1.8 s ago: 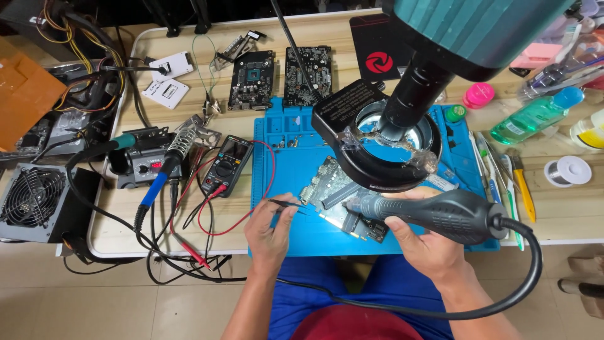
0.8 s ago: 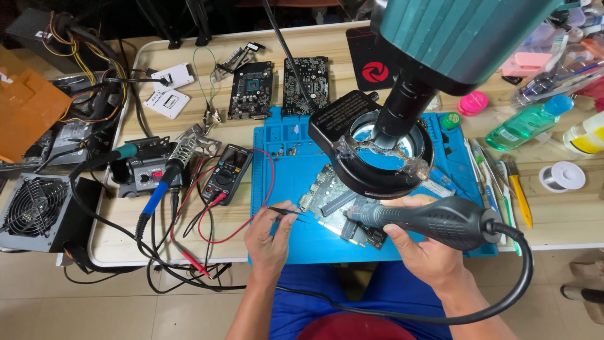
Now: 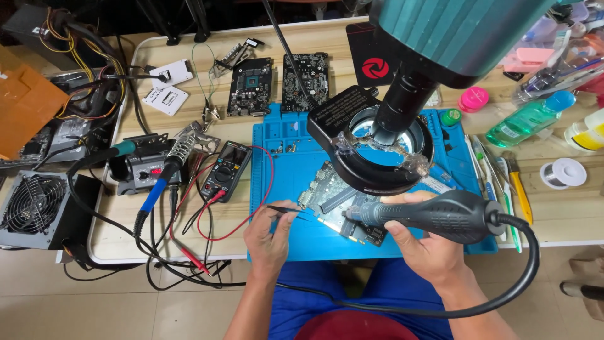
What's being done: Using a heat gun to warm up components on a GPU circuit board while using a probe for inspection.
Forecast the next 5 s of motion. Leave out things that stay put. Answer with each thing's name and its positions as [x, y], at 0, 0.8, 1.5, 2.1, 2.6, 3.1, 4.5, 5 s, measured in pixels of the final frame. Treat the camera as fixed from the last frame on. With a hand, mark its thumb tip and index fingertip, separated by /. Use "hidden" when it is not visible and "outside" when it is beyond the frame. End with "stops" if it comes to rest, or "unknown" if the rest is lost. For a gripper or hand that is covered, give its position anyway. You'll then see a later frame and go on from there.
black tweezers: [287, 210] [292, 214] [297, 216] [302, 219] [304, 217] [299, 215] stops
left hand: [292, 213]/[293, 211] [296, 215]/[297, 214] [305, 219]/[304, 213] [314, 221]/[314, 210] [315, 224]/[311, 211] [310, 223]/[305, 211] [306, 216]/[303, 212] [306, 217]/[303, 212]
right hand: [388, 224]/[386, 206] [392, 218]/[411, 194] [381, 219]/[400, 195] [379, 218]/[398, 196] [384, 222]/[382, 205] [384, 223]/[384, 203] [377, 219]/[393, 191] [373, 217]/[390, 192]

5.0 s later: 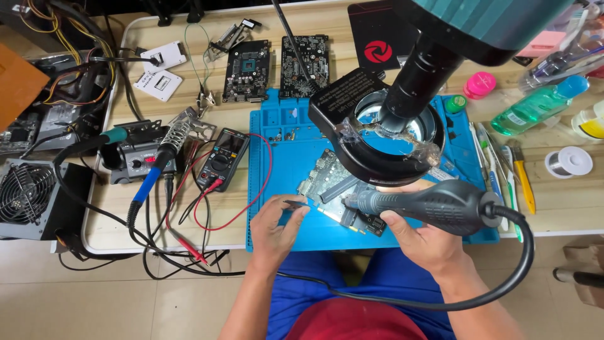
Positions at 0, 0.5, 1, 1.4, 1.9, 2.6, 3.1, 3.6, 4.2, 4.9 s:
left hand: [305, 206]/[302, 202] [306, 209]/[303, 203] [307, 210]/[303, 203] [306, 209]/[303, 202] [307, 210]/[304, 202] [307, 211]/[305, 206] [307, 211]/[304, 211] stops
right hand: [375, 207]/[393, 181] [375, 210]/[391, 186] [372, 210]/[388, 187] [367, 212]/[391, 184] [365, 214]/[387, 190] [380, 216]/[381, 192] [380, 216]/[384, 194] [382, 217]/[387, 192] stops

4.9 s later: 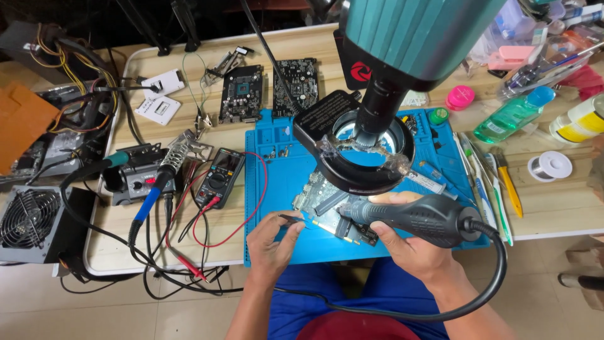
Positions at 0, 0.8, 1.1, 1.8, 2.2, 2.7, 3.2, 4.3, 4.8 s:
left hand: [302, 223]/[298, 227] [301, 222]/[299, 219] [298, 223]/[295, 215] stops
right hand: [375, 225]/[377, 203] [365, 221]/[387, 196] [364, 221]/[385, 197] [363, 224]/[384, 198] [370, 219]/[390, 195] [363, 220]/[384, 199] [365, 224]/[387, 199] [371, 221]/[392, 198] [374, 222]/[395, 199]

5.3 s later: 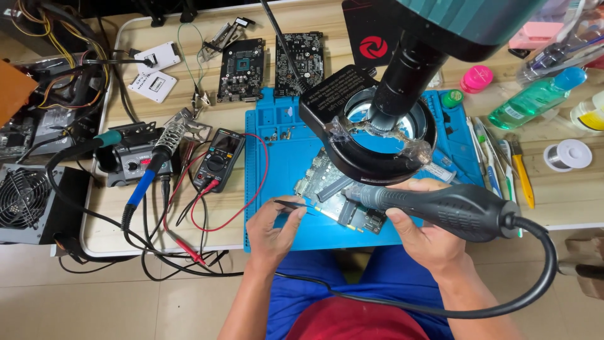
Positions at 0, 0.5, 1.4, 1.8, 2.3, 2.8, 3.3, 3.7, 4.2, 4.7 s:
black hot air gun: [438, 207] [429, 207] [427, 207] [436, 211] [435, 213] [433, 214] [427, 216] [424, 217] stops
black tweezers: [293, 205] [294, 205] [293, 204] [298, 207] [311, 182] [321, 175] [316, 180] stops
left hand: [302, 208]/[298, 200] [303, 210]/[301, 202] [302, 209]/[301, 202] [311, 207]/[306, 197] [324, 186]/[319, 184] [330, 180]/[328, 178] [329, 186]/[329, 185] stops
right hand: [389, 208]/[411, 185] [386, 212]/[384, 191] [384, 214]/[386, 190] [388, 213]/[412, 188] [390, 213]/[413, 192] [390, 211]/[413, 191] [386, 218]/[388, 193] [383, 219]/[384, 193] stops

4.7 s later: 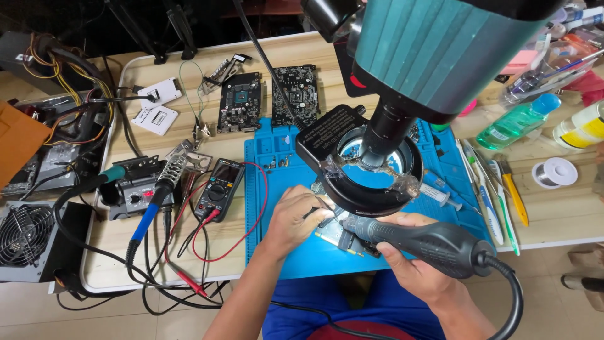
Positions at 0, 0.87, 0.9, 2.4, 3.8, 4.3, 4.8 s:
right hand: [381, 246]/[380, 221] [381, 247]/[381, 221] [381, 247]/[381, 221] [383, 247]/[382, 221] [381, 250]/[383, 223] [384, 252]/[395, 222] [383, 251]/[389, 221]

